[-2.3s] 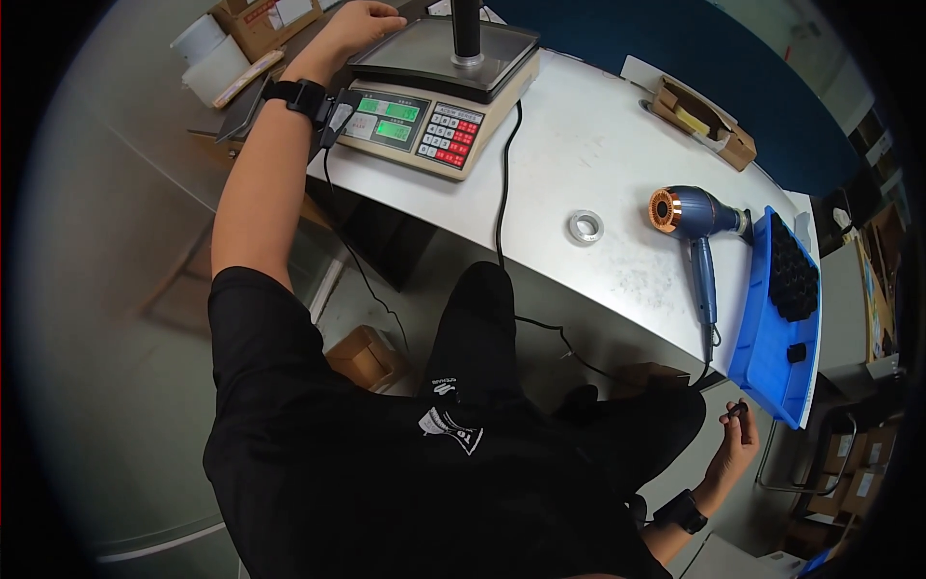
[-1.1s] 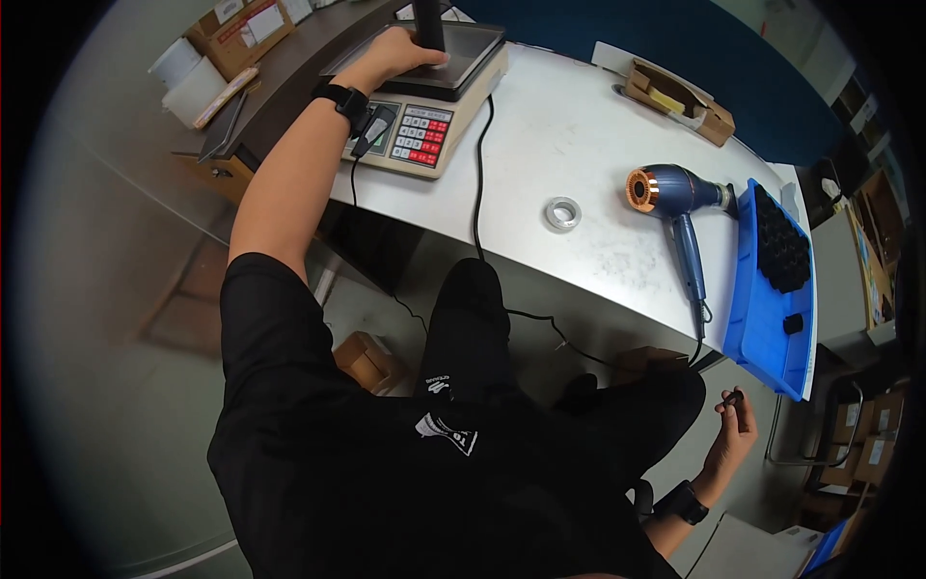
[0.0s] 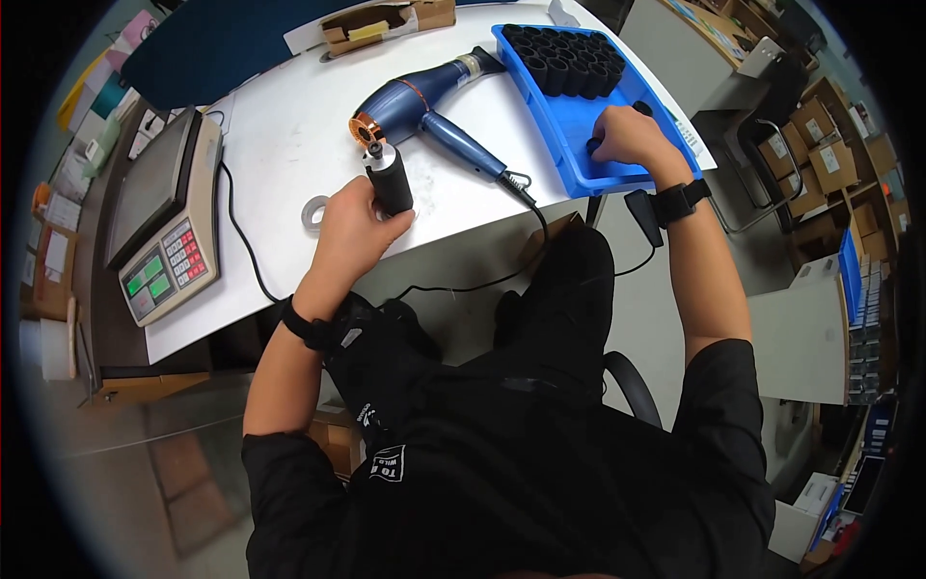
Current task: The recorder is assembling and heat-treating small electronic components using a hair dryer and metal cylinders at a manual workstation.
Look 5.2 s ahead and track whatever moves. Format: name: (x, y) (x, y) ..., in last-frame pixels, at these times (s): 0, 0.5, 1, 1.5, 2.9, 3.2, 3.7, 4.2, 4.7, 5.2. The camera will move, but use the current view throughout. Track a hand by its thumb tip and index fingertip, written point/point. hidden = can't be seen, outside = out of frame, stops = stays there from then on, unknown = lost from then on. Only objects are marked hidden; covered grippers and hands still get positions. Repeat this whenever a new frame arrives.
black cylinder with metal ends: (388, 179) (396, 179) (406, 177) hidden (395, 181) (391, 182) (393, 181) (409, 173) (407, 172) (394, 180)
left hand: (408, 214)/(388, 203) (415, 214)/(393, 193) (419, 213)/(399, 188) unknown
right hand: (603, 156)/(601, 137) (593, 128)/(594, 110) (409, 161)/(400, 123) (413, 167)/(405, 131) (616, 144)/(616, 125) (609, 151)/(612, 133) (607, 158)/(607, 137) (620, 158)/(615, 136) (641, 128)/(642, 116) (655, 238)/(652, 237)

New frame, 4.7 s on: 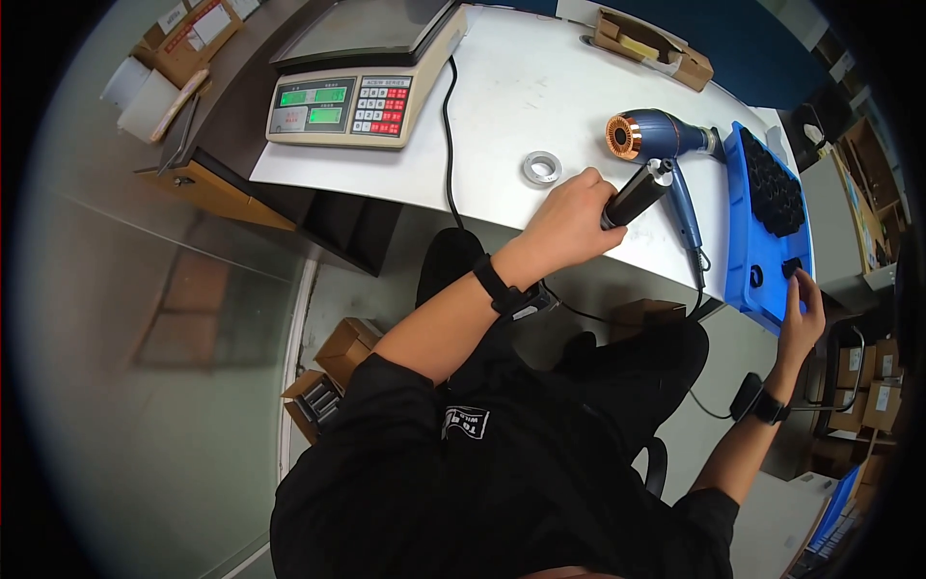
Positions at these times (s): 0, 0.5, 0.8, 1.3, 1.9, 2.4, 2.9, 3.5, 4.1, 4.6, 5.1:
thin wire clip: hidden hidden hidden hidden hidden hidden (756, 269) (767, 256) (664, 174) hidden hidden
left hand: (619, 232)/(611, 207) (603, 223)/(602, 183) (595, 162)/(591, 151) (602, 225)/(595, 203) (619, 230)/(596, 201) (615, 229)/(595, 202) (613, 230)/(591, 206) (614, 231)/(597, 206) (616, 233)/(610, 207) stops
right hand: (792, 283)/(797, 274) (750, 372)/(747, 370) (733, 377)/(730, 377) (725, 370)/(720, 371) (719, 366)/(714, 368) (763, 337)/(761, 336) (752, 285)/(760, 266) (761, 270)/(770, 256) (666, 195)/(668, 159) (663, 206)/(658, 167) (698, 311)/(702, 288)

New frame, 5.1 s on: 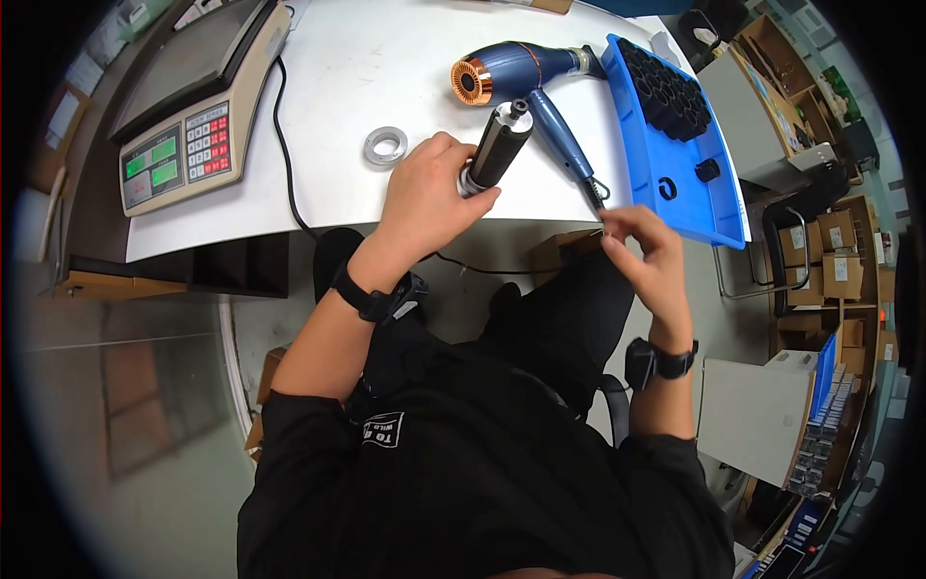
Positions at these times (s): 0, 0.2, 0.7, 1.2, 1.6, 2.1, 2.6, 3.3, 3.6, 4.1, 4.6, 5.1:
clear plastic sleeve: hidden hidden hidden hidden hidden hidden (487, 29) (487, 29) (487, 29) (487, 29) (497, 16) outside
left hand: (488, 193)/(476, 158) (473, 171)/(459, 133) (469, 1)/(447, 19) outside outside outside outside outside outside outside (455, 22)/(451, 19) outside
right hand: (607, 245)/(604, 218) (642, 284)/(639, 275) (674, 303)/(670, 309) (684, 325)/(678, 333) (675, 318)/(670, 327) (669, 320)/(665, 328) (654, 275)/(651, 282) (636, 300)/(634, 307) (640, 302)/(639, 310) (640, 301)/(638, 309) (638, 289)/(638, 297) (642, 235)/(638, 240)

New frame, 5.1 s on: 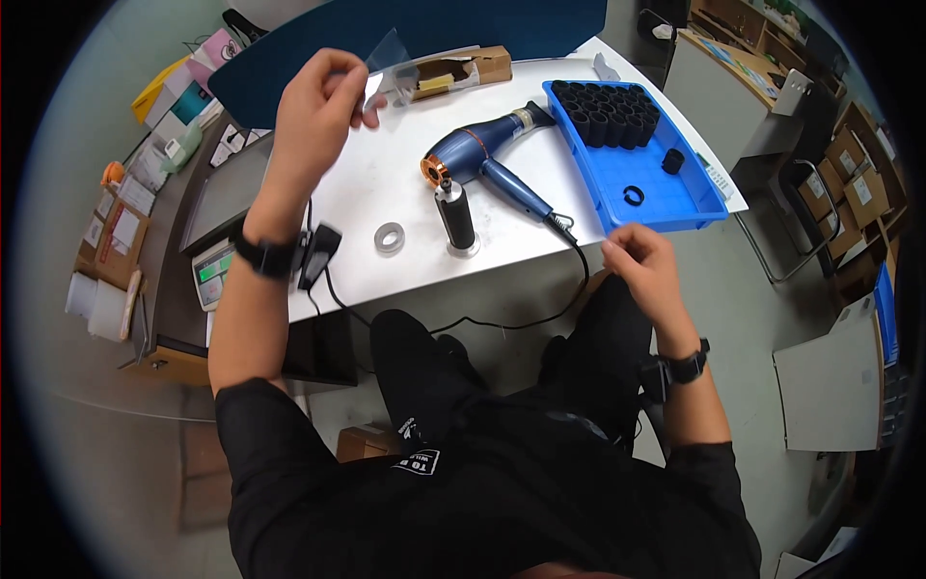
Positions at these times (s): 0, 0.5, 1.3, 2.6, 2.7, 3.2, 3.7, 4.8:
clear plastic sleeve: (386, 69) (456, 328) (430, 328) (479, 308) (486, 322) (470, 315) (423, 226) (400, 247)
left hand: (361, 78)/(364, 81) (431, 316)/(440, 310) (427, 317)/(430, 310) (465, 312)/(464, 299) (475, 319)/(479, 305) (473, 294)/(473, 290) (430, 222)/(435, 198) (395, 188)/(397, 179)
right hand: (603, 244)/(604, 250) (482, 292)/(482, 298) (466, 323)/(465, 302) (509, 332)/(516, 331) (512, 327)/(518, 323) (515, 316)/(520, 294) (460, 211)/(486, 186) (407, 142)/(408, 144)

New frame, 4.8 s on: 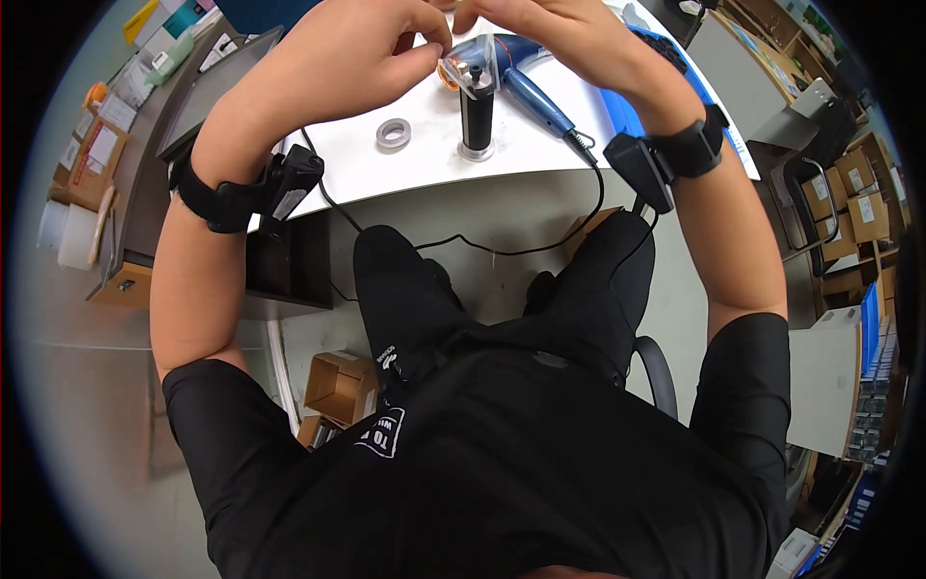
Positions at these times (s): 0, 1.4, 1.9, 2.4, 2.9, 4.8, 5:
silver metal ring: (394, 133) (394, 133) (394, 133) (394, 133) hidden (483, 69) (486, 69)
clear plastic sleeve: (473, 61) (481, 62) (488, 54) (482, 61) (485, 89) (469, 123) (470, 124)
left hand: (435, 48)/(434, 47) (465, 46)/(451, 46) (438, 23)/(455, 0) (455, 69)/(460, 60) (460, 105)/(465, 104) (490, 81)/(490, 25) (491, 82)/(489, 27)
right hand: outside/(455, 12) (503, 64)/(506, 55) (510, 77)/(515, 71) (507, 75)/(510, 69) (505, 111)/(510, 108) (481, 166)/(486, 135) (480, 167)/(486, 136)

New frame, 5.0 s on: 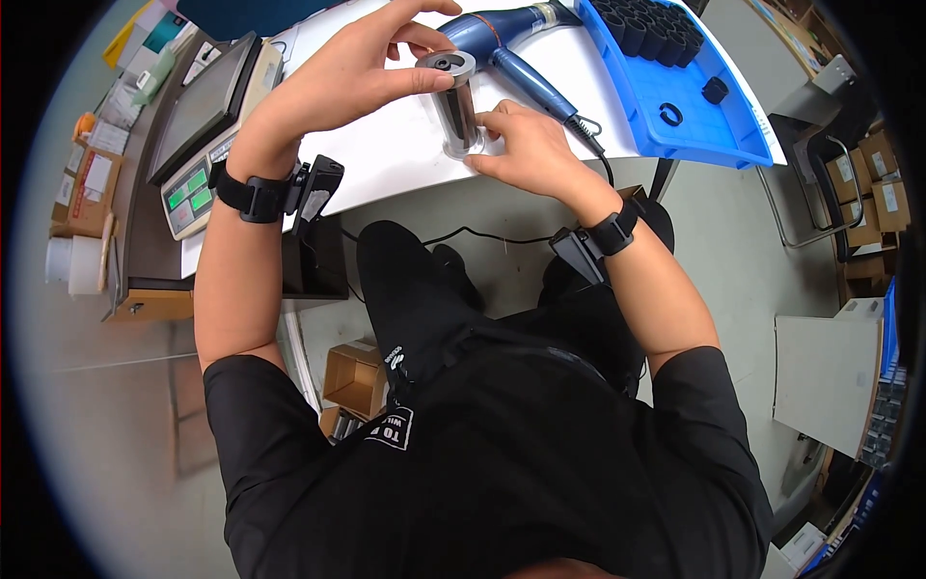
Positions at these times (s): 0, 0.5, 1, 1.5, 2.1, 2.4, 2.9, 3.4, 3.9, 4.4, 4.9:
black cylinder with metal ends: (457, 109) (457, 109) (457, 109) (457, 109) (461, 110) (442, 111) (431, 116) (433, 115) (431, 116) (432, 114) (439, 112)
blue hair dryer: (486, 32) (486, 32) (486, 32) (486, 32) (486, 32) (486, 32) (493, 32) (496, 15) (722, 99) (677, 155) (674, 161)
silver metal ring: (446, 65) (433, 70) (434, 69) (447, 69) (453, 67) (415, 74) (407, 79) (408, 80) (407, 80) (412, 78) (424, 75)
clear plastic sleeve: (459, 114) (456, 115) (458, 115) (460, 115) (462, 114) (445, 116) (435, 121) (437, 118) (434, 120) (435, 118) (441, 115)
left hand: (460, 76)/(457, 8) (440, 97)/(453, 15) (431, 109)/(445, 27) (437, 121)/(440, 83) (411, 89)/(423, 65) (425, 74)/(444, 50) (421, 84)/(436, 54) (427, 82)/(441, 55) (425, 83)/(443, 58) (423, 82)/(439, 56) (411, 80)/(433, 52)

